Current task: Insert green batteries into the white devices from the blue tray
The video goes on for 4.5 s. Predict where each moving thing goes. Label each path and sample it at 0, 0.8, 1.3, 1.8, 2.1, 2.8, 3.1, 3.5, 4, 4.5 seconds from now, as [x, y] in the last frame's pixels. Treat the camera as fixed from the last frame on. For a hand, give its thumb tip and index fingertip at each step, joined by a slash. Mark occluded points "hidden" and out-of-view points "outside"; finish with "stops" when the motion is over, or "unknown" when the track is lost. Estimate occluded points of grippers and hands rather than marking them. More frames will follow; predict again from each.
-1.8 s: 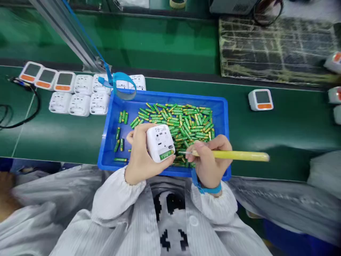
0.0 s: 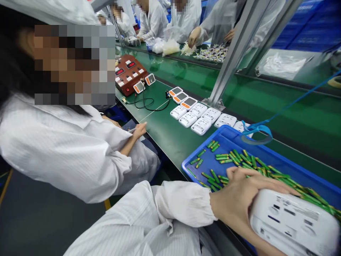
yellow-handled pry tool: hidden hidden hidden [300, 130] [290, 133] [273, 132] [265, 132] outside outside hidden
white device with orange-trimmed screen: [293, 224] [291, 159] [291, 133] [289, 132] [293, 134] [290, 138] [294, 140] stops
left hand: outside/[285, 190] [269, 255]/[270, 216] [251, 221]/[258, 208] [251, 218]/[255, 209] [251, 216]/[256, 209] [251, 211]/[254, 207] [251, 210]/[254, 207] [253, 212]/[255, 206] [255, 214]/[257, 208] [238, 227]/[268, 246]

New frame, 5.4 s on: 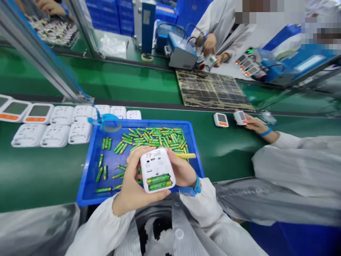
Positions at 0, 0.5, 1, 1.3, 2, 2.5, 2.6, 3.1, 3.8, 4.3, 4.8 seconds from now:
yellow-handled pry tool: [182, 156] [186, 161] [184, 162] [186, 161] [188, 166] [193, 158] [193, 159] [188, 157] [179, 158] [182, 156] [182, 155]
white device with orange-trimmed screen: [158, 171] [149, 166] [151, 166] [151, 165] [150, 167] [149, 166] [149, 166] [150, 166] [145, 164] [157, 130] [153, 114]
left hand: [169, 187]/[152, 150] [158, 175]/[147, 152] [155, 177]/[150, 154] [155, 176]/[151, 154] [154, 176]/[145, 156] [156, 177]/[146, 153] [157, 177]/[146, 154] [158, 174]/[145, 153] [151, 171]/[142, 151] [161, 139]/[152, 108] [154, 121]/[152, 107]
right hand: [167, 148]/[155, 154] [170, 156]/[176, 168] [166, 158]/[175, 171] [168, 155]/[176, 170] [172, 152]/[177, 168] [177, 149]/[183, 164] [175, 150]/[182, 165] [174, 148]/[179, 162] [170, 148]/[179, 161] [171, 148]/[177, 158] [172, 147]/[177, 157]

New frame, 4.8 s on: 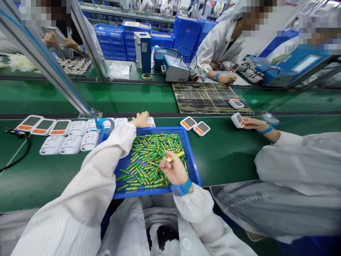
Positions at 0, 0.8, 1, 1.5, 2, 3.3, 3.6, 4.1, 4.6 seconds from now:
yellow-handled pry tool: [175, 156] [180, 152] [205, 124] [189, 112] [157, 135] [167, 139] [161, 147] [147, 146] [181, 136]
white device with orange-trimmed screen: [150, 122] [142, 124] stops
white device with orange-trimmed screen: [188, 123] [188, 123] [188, 123] [183, 113] [145, 130] [149, 143] stops
left hand: [152, 129]/[151, 117] [145, 128]/[148, 120] [141, 115]/[143, 113] [146, 131]/[148, 122] [154, 145]/[146, 122] [152, 154]/[147, 138] [148, 153]/[147, 141] [152, 156]/[150, 144] [151, 151]/[145, 134]
right hand: [165, 149]/[171, 159] [170, 142]/[173, 148] [193, 115]/[191, 122] [178, 115]/[184, 114] [140, 138]/[151, 133] [149, 136]/[154, 148] [143, 144]/[151, 153] [151, 143]/[151, 145] [165, 130]/[169, 143]

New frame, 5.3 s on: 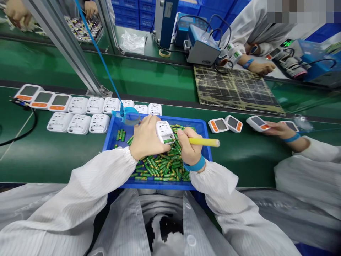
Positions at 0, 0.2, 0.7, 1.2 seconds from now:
yellow-handled pry tool: [199, 142] [199, 129] [188, 131] [187, 130]
right hand: [179, 130]/[185, 144] [181, 125]/[186, 138] [179, 121]/[184, 132] [179, 118]/[183, 132]

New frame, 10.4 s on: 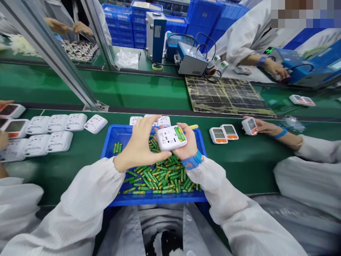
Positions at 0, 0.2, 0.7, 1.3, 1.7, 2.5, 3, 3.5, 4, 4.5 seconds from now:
yellow-handled pry tool: [191, 127] [190, 128] [187, 128] [183, 129] [183, 134] [189, 138] [176, 149] [195, 136] [194, 134] [185, 132]
white device with orange-trimmed screen: [172, 137] [169, 139] [166, 146] [161, 134] [161, 134] [161, 137] [161, 141] [156, 134] [157, 136] [155, 133]
left hand: [172, 151]/[167, 120] [172, 152]/[165, 129] [167, 152]/[170, 131] [169, 148]/[156, 120] [165, 148]/[159, 121] [166, 148]/[159, 125] [160, 147]/[162, 135] [160, 147]/[154, 126] [161, 147]/[154, 125] [157, 142]/[152, 122]

